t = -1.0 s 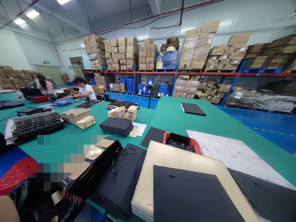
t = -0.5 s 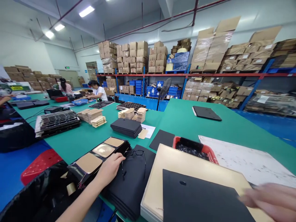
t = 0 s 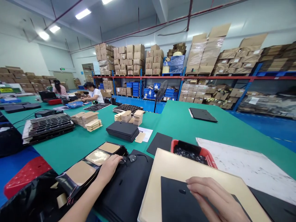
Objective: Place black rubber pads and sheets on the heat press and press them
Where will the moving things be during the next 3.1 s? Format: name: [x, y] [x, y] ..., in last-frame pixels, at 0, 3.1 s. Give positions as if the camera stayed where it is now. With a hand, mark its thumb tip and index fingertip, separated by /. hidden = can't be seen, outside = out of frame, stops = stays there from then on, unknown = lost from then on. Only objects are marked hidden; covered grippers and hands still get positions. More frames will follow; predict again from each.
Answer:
black sheet with fitted rubber pad: [190, 204] outside
left hand: [118, 160]/[123, 160] outside/[180, 221]
right hand: [194, 196]/[187, 190] outside

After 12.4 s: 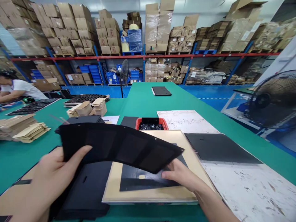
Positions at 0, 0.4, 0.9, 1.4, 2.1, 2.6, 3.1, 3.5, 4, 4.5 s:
black three-window panel sheet: [121, 147] [154, 157] [157, 164] [157, 164] [158, 165] [159, 164] [158, 164] stops
left hand: [86, 146]/[78, 155] [129, 154]/[127, 151] [136, 164]/[134, 160] [135, 164]/[133, 160] [136, 163]/[132, 162] [137, 164]/[127, 166] [137, 164]/[130, 163] [135, 163]/[129, 165] [126, 169]/[126, 161] [126, 169]/[126, 160]
right hand: [161, 173]/[156, 148] [185, 157]/[181, 158] [183, 162]/[180, 164] [182, 163]/[184, 168] [182, 163]/[194, 168] [188, 166]/[191, 168] [188, 167]/[192, 170] [190, 168]/[189, 164] [187, 166]/[183, 162] [187, 166]/[183, 162]

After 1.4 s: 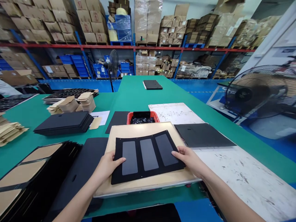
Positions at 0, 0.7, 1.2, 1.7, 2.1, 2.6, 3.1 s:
left hand: [126, 157]/[125, 154] [127, 157]/[124, 156] [129, 157]/[119, 160] [128, 157]/[122, 157] [127, 156]/[121, 159] [117, 163]/[117, 156] [117, 163]/[117, 154]
right hand: [171, 151]/[172, 156] [171, 152]/[181, 155] [177, 154]/[179, 156] [177, 155]/[180, 157] [178, 155]/[177, 152] [176, 154]/[173, 151] [176, 154]/[173, 151]

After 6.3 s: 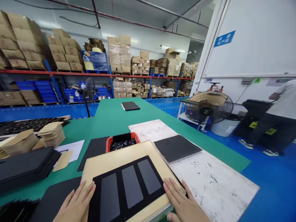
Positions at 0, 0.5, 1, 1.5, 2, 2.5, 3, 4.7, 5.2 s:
black three-window panel sheet: [131, 187] [132, 187] [133, 187] [133, 187] [133, 189] [132, 199] [124, 191] hidden hidden
left hand: outside/[95, 186] [100, 205]/[97, 187] [93, 201]/[96, 188] [87, 189]/[88, 194] [84, 194]/[88, 200] outside/[121, 220] unknown
right hand: [165, 211]/[159, 185] [146, 167]/[144, 158] [147, 167]/[146, 158] [153, 170]/[151, 157] [150, 186]/[146, 177] [150, 190]/[147, 179] [161, 181]/[154, 180] [119, 142]/[121, 143] unknown

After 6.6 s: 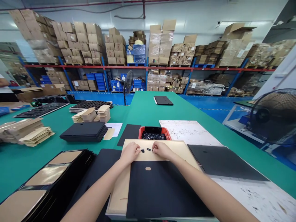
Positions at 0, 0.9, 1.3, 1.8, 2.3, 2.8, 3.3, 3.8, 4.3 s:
small oval black rubber pad: [153, 150] hidden hidden hidden hidden hidden hidden [153, 151] [146, 169]
left hand: [139, 150]/[139, 150] [136, 150]/[139, 152] [141, 153]/[143, 155] [140, 154]/[143, 155] [141, 155]/[145, 151] [143, 155]/[147, 151] [139, 156]/[145, 155] [137, 169]/[144, 164] [143, 169]/[145, 172]
right hand: [155, 150]/[153, 150] [145, 148]/[144, 149] [152, 150]/[148, 150] [149, 148]/[148, 150] [152, 148]/[150, 149] [157, 154]/[154, 154] [158, 153]/[154, 154] [157, 152]/[156, 153] [150, 170]/[149, 170]

